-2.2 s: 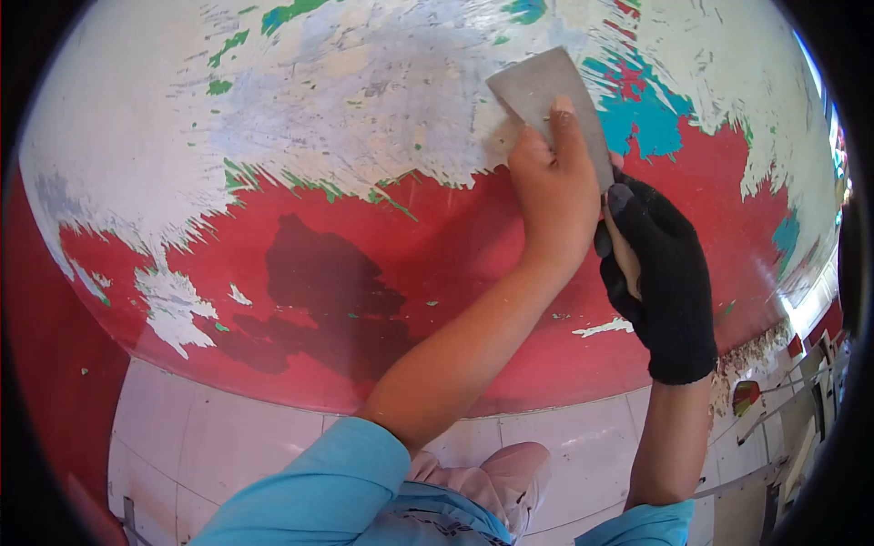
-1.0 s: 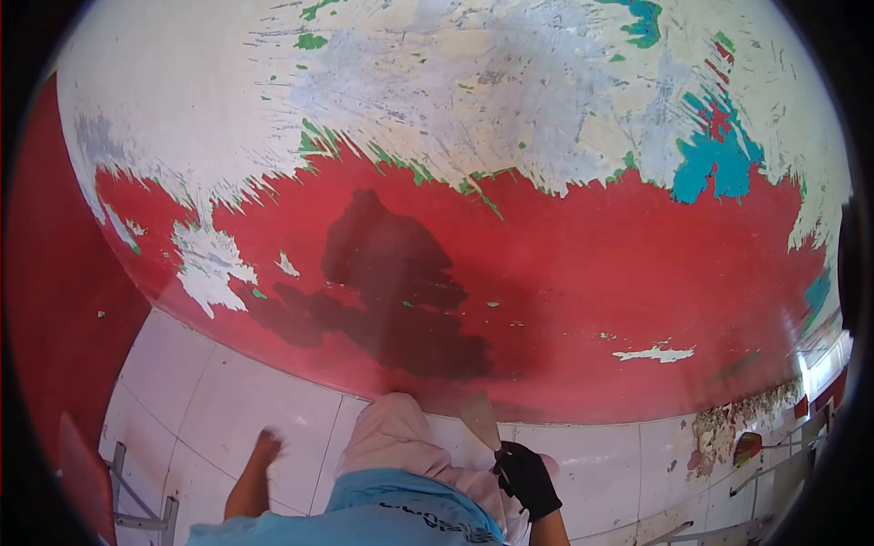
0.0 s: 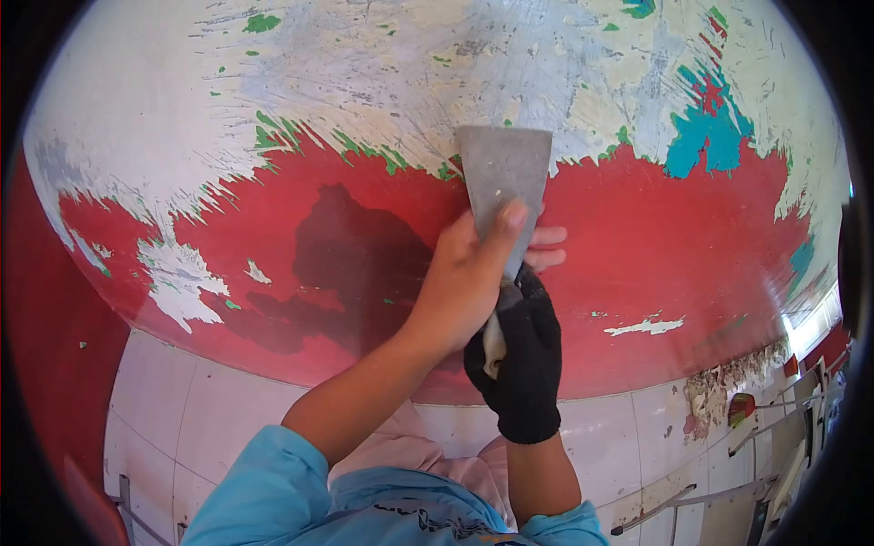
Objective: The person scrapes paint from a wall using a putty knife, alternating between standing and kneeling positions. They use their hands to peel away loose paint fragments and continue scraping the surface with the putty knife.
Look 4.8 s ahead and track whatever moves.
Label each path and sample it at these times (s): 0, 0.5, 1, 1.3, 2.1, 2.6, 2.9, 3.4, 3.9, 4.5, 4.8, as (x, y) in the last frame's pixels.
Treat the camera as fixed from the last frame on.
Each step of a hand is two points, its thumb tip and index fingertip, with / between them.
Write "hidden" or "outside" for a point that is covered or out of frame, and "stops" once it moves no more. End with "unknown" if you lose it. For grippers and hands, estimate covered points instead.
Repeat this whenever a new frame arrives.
metal putty knife with wooden handle: (505, 212) (507, 210) (513, 185) (471, 198) (333, 139) (294, 128) (284, 127) (262, 131) (263, 111) (271, 102) (253, 78)
left hand: (518, 195)/(528, 200) (526, 186)/(536, 215) (530, 154)/(540, 190) (478, 167)/(494, 196) (328, 94)/(369, 122) (291, 82)/(334, 108) (279, 85)/(324, 107) (267, 83)/(306, 106) (271, 63)/(306, 91) (286, 74)/(316, 108) (268, 46)/(301, 83)
right hand: (500, 302)/(498, 276) (493, 322)/(497, 294) (498, 300)/(504, 279) (476, 295)/(473, 309) (353, 239)/(352, 256) (305, 217)/(308, 242) (299, 217)/(298, 230) (265, 217)/(265, 242) (261, 207)/(256, 213) (264, 202)/(259, 204) (247, 168)/(251, 190)

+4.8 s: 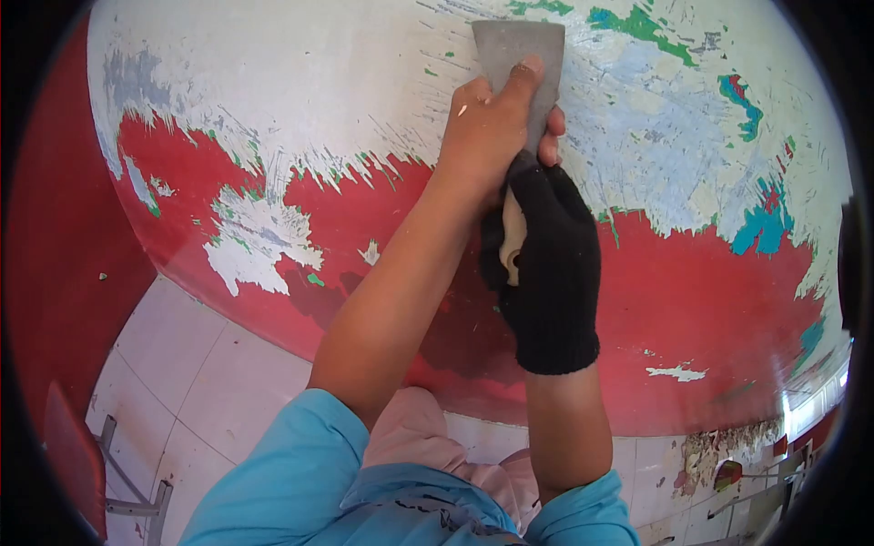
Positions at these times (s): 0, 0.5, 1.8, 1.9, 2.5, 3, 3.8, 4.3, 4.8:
metal putty knife with wooden handle: (530, 93) (529, 118) (572, 78) (573, 102) (553, 103) (454, 400) (437, 277) (484, 308) (408, 342)
left hand: (541, 71)/(545, 112) (542, 89)/(550, 129) (578, 45)/(590, 88) (579, 61)/(591, 108) (547, 64)/(570, 124) (277, 496)/(268, 500) (432, 280)/(454, 280) (352, 276)/(358, 266) (384, 326)/(406, 325)
right hand: (519, 170)/(510, 189) (524, 194)/(516, 222) (564, 177)/(547, 165) (567, 178)/(548, 167) (560, 181)/(537, 177) (477, 428)/(471, 422) (458, 343)/(459, 305) (511, 374)/(506, 331) (446, 393)/(424, 357)

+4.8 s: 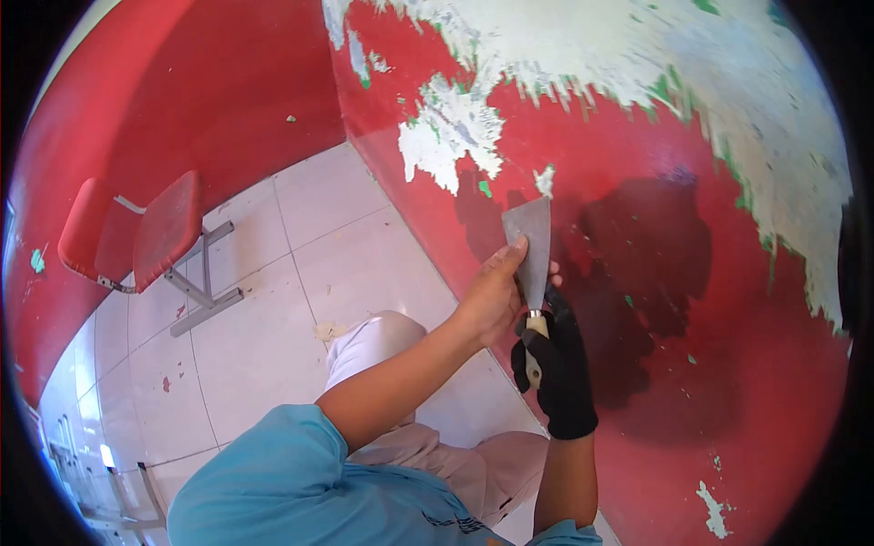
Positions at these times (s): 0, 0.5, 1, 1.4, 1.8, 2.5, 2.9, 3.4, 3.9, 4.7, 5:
metal putty knife with wooden handle: (533, 265) (468, 132) (476, 130) (477, 136) (478, 124) (497, 119) (493, 90) stops
left hand: (520, 237)/(540, 252) (461, 115)/(484, 132) (467, 109)/(476, 127) (465, 112)/(478, 132) (470, 106)/(483, 124) (478, 101)/(499, 116) (477, 81)/(495, 86) (476, 78)/(499, 81) (479, 80)/(500, 85) stops
right hand: (532, 333)/(538, 289) (461, 160)/(463, 155) (461, 160)/(455, 166) (460, 164)/(459, 174) (456, 169)/(479, 152) (481, 157)/(502, 160) (479, 103)/(512, 118) (496, 105)/(512, 107) (489, 108)/(503, 109) (481, 125)/(498, 117) (488, 129)/(497, 118)

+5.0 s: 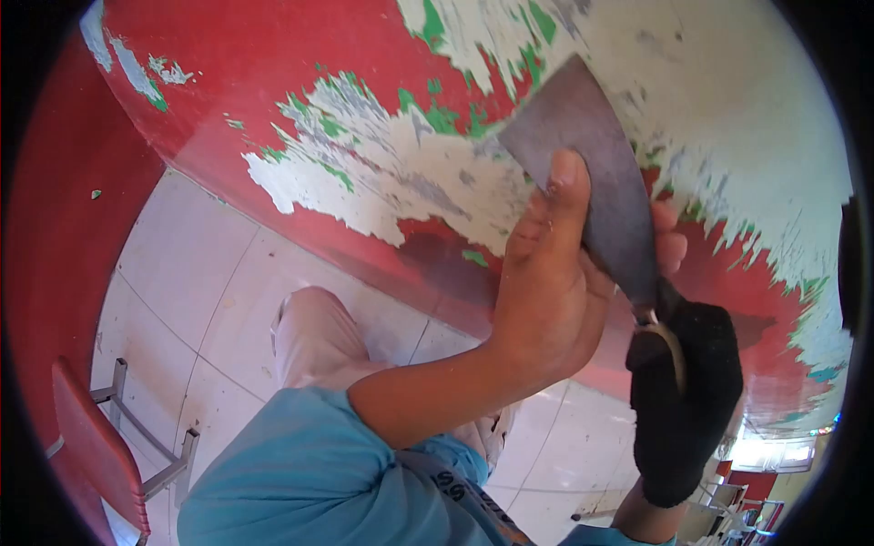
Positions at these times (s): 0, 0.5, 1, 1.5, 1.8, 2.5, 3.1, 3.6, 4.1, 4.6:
metal putty knife with wooden handle: (604, 188) (536, 149) (472, 162) (495, 205) (498, 229) (455, 196) (397, 192) (381, 162) (389, 182) (389, 186)
left hand: (554, 160)/(619, 189) (469, 130)/(562, 155) (439, 141)/(485, 172) (469, 167)/(492, 197) (479, 183)/(503, 210) (423, 157)/(458, 190) (373, 137)/(398, 162) (364, 130)/(386, 152) (369, 137)/(395, 161) (370, 134)/(391, 164)
right hand: (641, 354)/(657, 327) (590, 308)/(606, 274) (479, 306)/(495, 289) (471, 322)/(487, 317) (466, 334)/(483, 331) (430, 314)/(452, 296) (389, 289)/(408, 263) (380, 271)/(394, 251) (376, 271)/(381, 255) (370, 274)/(382, 247)

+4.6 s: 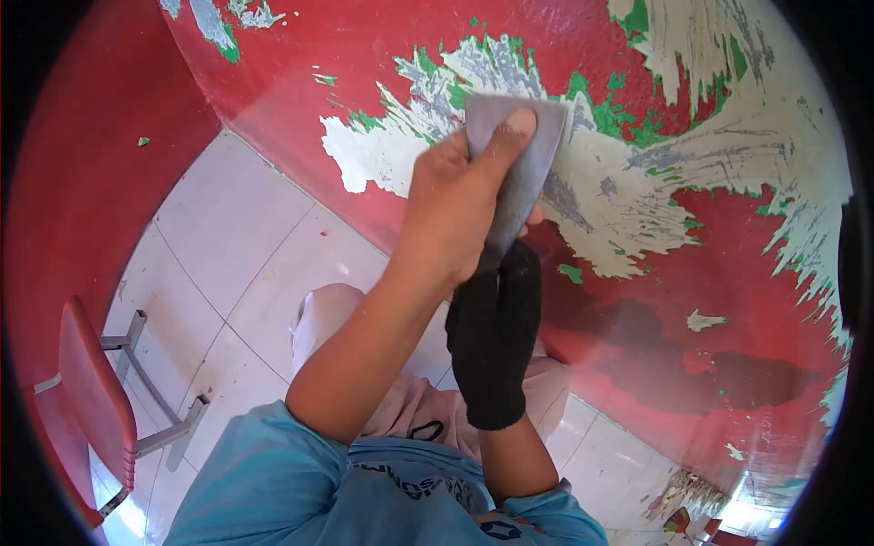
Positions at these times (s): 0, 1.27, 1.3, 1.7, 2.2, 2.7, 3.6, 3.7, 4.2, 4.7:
metal putty knife with wooden handle: (519, 177) (517, 195) (517, 192) (527, 159) (552, 152) (549, 129) (561, 153) (555, 125) (527, 104) (524, 258)
left hand: (522, 113)/(522, 154) (476, 120)/(525, 150) (480, 118)/(529, 150) (499, 83)/(543, 122) (514, 76)/(567, 119) (497, 54)/(554, 100) (521, 80)/(569, 119) (509, 58)/(561, 99) (489, 42)/(549, 107) (423, 188)/(442, 203)
right hand: (475, 272)/(489, 244) (505, 285)/(494, 263) (507, 288)/(494, 269) (506, 259)/(503, 227) (535, 267)/(528, 241) (526, 251)/(524, 231) (534, 275)/(528, 250) (516, 247)/(522, 223) (510, 236)/(498, 227) (518, 327)/(510, 311)

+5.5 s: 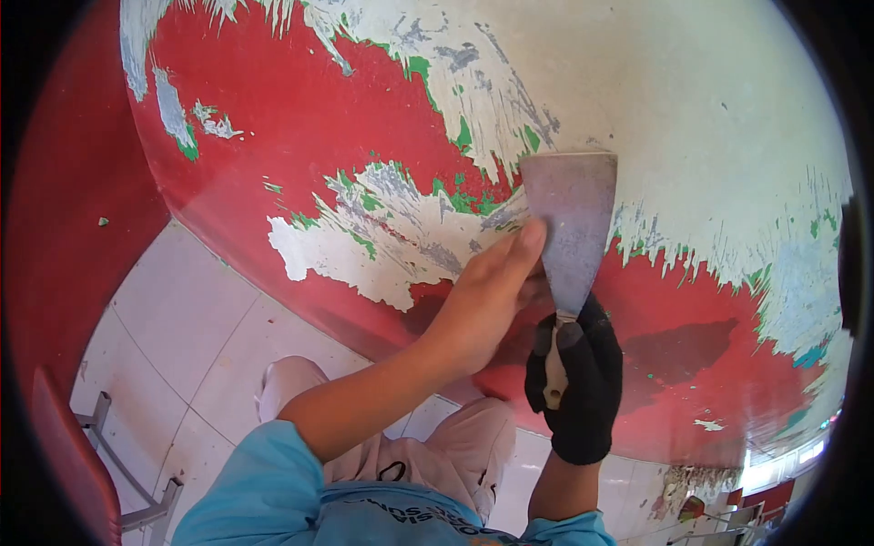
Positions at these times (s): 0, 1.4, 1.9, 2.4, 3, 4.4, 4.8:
metal putty knife with wooden handle: (572, 248) (588, 210) (587, 211) (595, 231) (595, 241) (584, 253) (571, 237)
left hand: (541, 233)/(556, 236) (543, 150)/(586, 180) (542, 148)/(584, 180) (550, 173)/(586, 210) (551, 178)/(586, 203) (542, 208)/(574, 233) (530, 191)/(563, 218)
right hand: (573, 325)/(558, 290) (600, 296)/(578, 275) (598, 297)/(578, 280) (611, 319)/(588, 303) (600, 312)/(576, 308) (602, 331)/(579, 331) (577, 316)/(557, 324)

